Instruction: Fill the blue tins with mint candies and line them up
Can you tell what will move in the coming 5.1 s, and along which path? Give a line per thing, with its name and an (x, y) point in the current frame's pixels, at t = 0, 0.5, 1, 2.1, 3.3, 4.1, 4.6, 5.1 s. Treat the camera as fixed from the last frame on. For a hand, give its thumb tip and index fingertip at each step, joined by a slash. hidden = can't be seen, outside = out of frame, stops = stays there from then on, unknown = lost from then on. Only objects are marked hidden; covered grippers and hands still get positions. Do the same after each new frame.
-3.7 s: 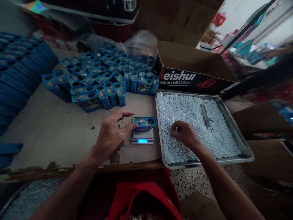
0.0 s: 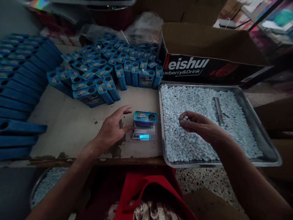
blue mint tin: (146, 119) (177, 117) (176, 108) (144, 120) (141, 119) outside (5, 117) (16, 123)
blue mint tin: (111, 87) (111, 87) (111, 87) (111, 87) (111, 87) (115, 88) (145, 119) (146, 119)
left hand: (134, 125)/(131, 107) (176, 113)/(182, 113) (173, 102)/(179, 101) (99, 124)/(91, 114) (144, 124)/(140, 109) (16, 83)/(17, 82) unknown
right hand: (180, 122)/(180, 121) (186, 103)/(178, 109) (184, 109)/(183, 108) (190, 116)/(192, 120) (148, 106)/(149, 114) (119, 81)/(116, 83) (155, 121)/(156, 127) (201, 119)/(207, 117)

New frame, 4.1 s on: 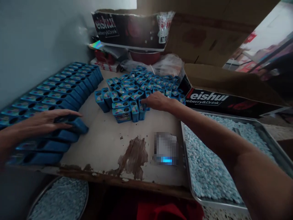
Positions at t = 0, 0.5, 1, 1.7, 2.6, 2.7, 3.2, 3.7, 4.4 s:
blue mint tin: (73, 123) (75, 128) (76, 132) stops
blue mint tin: (142, 108) (171, 142) (171, 142) (171, 142) (170, 141) (171, 142) stops
handful of white mint candies: hidden hidden hidden hidden hidden (199, 155) (193, 138) (184, 141) (190, 139)
right hand: (148, 104)/(144, 105) (182, 146)/(183, 152) (228, 150)/(235, 149) (214, 148)/(213, 145) (201, 157)/(196, 155) (202, 158)/(198, 157) (188, 145)/(187, 142) (184, 144)/(179, 143) (186, 142)/(182, 137)

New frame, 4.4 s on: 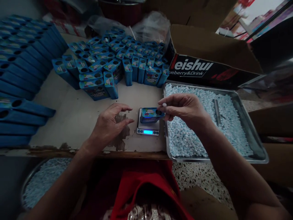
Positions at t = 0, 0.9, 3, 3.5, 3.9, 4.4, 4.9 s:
blue mint tin: (152, 115) (152, 114) (29, 98) stops
blue mint tin: (110, 85) (110, 85) (110, 85) (110, 85) (110, 85) (172, 105) (181, 103)
left hand: (133, 119)/(132, 111) (154, 120)/(150, 100) unknown
right hand: (159, 108)/(158, 105) (161, 107)/(160, 103) (181, 133)/(179, 124) (187, 121)/(186, 121) (182, 122)/(182, 122) (187, 100)/(180, 104) (187, 103)/(183, 102)

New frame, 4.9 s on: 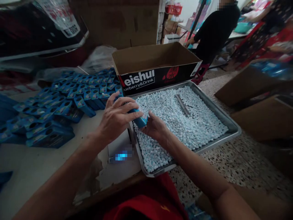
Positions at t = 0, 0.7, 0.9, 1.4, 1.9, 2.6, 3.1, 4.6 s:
blue mint tin: (137, 116) (137, 113) (131, 114) (110, 143) (108, 145) (108, 145) (110, 143) (111, 141)
left hand: (133, 112)/(141, 114) (131, 114)/(138, 114) (127, 117)/(124, 110) (111, 146)/(107, 140) (78, 164)/(73, 153) (77, 161)/(71, 152) (112, 147)/(108, 138) (90, 148)/(81, 137)
right hand: (148, 111)/(142, 113) (148, 112)/(141, 113) (145, 114)/(143, 114) (120, 125)/(122, 128) (108, 141)/(109, 137) (132, 123)/(133, 122) (137, 114)/(140, 121) (147, 116)/(147, 111)

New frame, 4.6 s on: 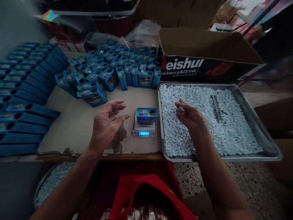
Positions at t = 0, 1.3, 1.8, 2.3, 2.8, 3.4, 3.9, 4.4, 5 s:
blue mint tin: (147, 116) (11, 82) (33, 109) (35, 104) (38, 101) stops
blue mint tin: (88, 86) (88, 86) (88, 87) (140, 112) (145, 115) (145, 115) (147, 114) (175, 96) (145, 109)
left hand: (130, 115)/(124, 102) (25, 85)/(21, 71) (51, 104)/(50, 99) (51, 99)/(52, 95) unknown
right hand: (181, 105)/(182, 101) (138, 104)/(136, 95) (91, 96)/(97, 96) (142, 112)/(148, 117) (178, 127)/(176, 117) (180, 115)/(182, 115) (175, 112)/(174, 113) (179, 100)/(174, 100) (174, 103)/(174, 101)

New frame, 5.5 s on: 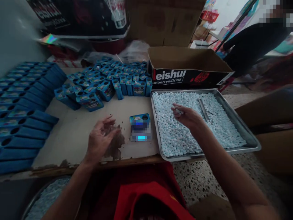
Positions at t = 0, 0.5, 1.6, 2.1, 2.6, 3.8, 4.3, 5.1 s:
blue mint tin: (140, 122) (140, 122) (140, 122) (140, 122) (140, 120) (32, 105) (31, 105) hidden
blue mint tin: (139, 89) (139, 89) (139, 89) (139, 89) (139, 92) (145, 123) (145, 123) (157, 109)
left hand: (120, 129)/(113, 117) (101, 128)/(93, 118) (127, 120)/(125, 107) (122, 123)/(120, 112) (133, 122)/(130, 106) (38, 96)/(40, 98) unknown
right hand: (175, 109)/(175, 105) (174, 116)/(174, 113) (162, 99)/(163, 98) (151, 83)/(148, 81) (143, 90)/(143, 91) (184, 103)/(188, 111) (180, 102)/(180, 108) (174, 102)/(164, 107)

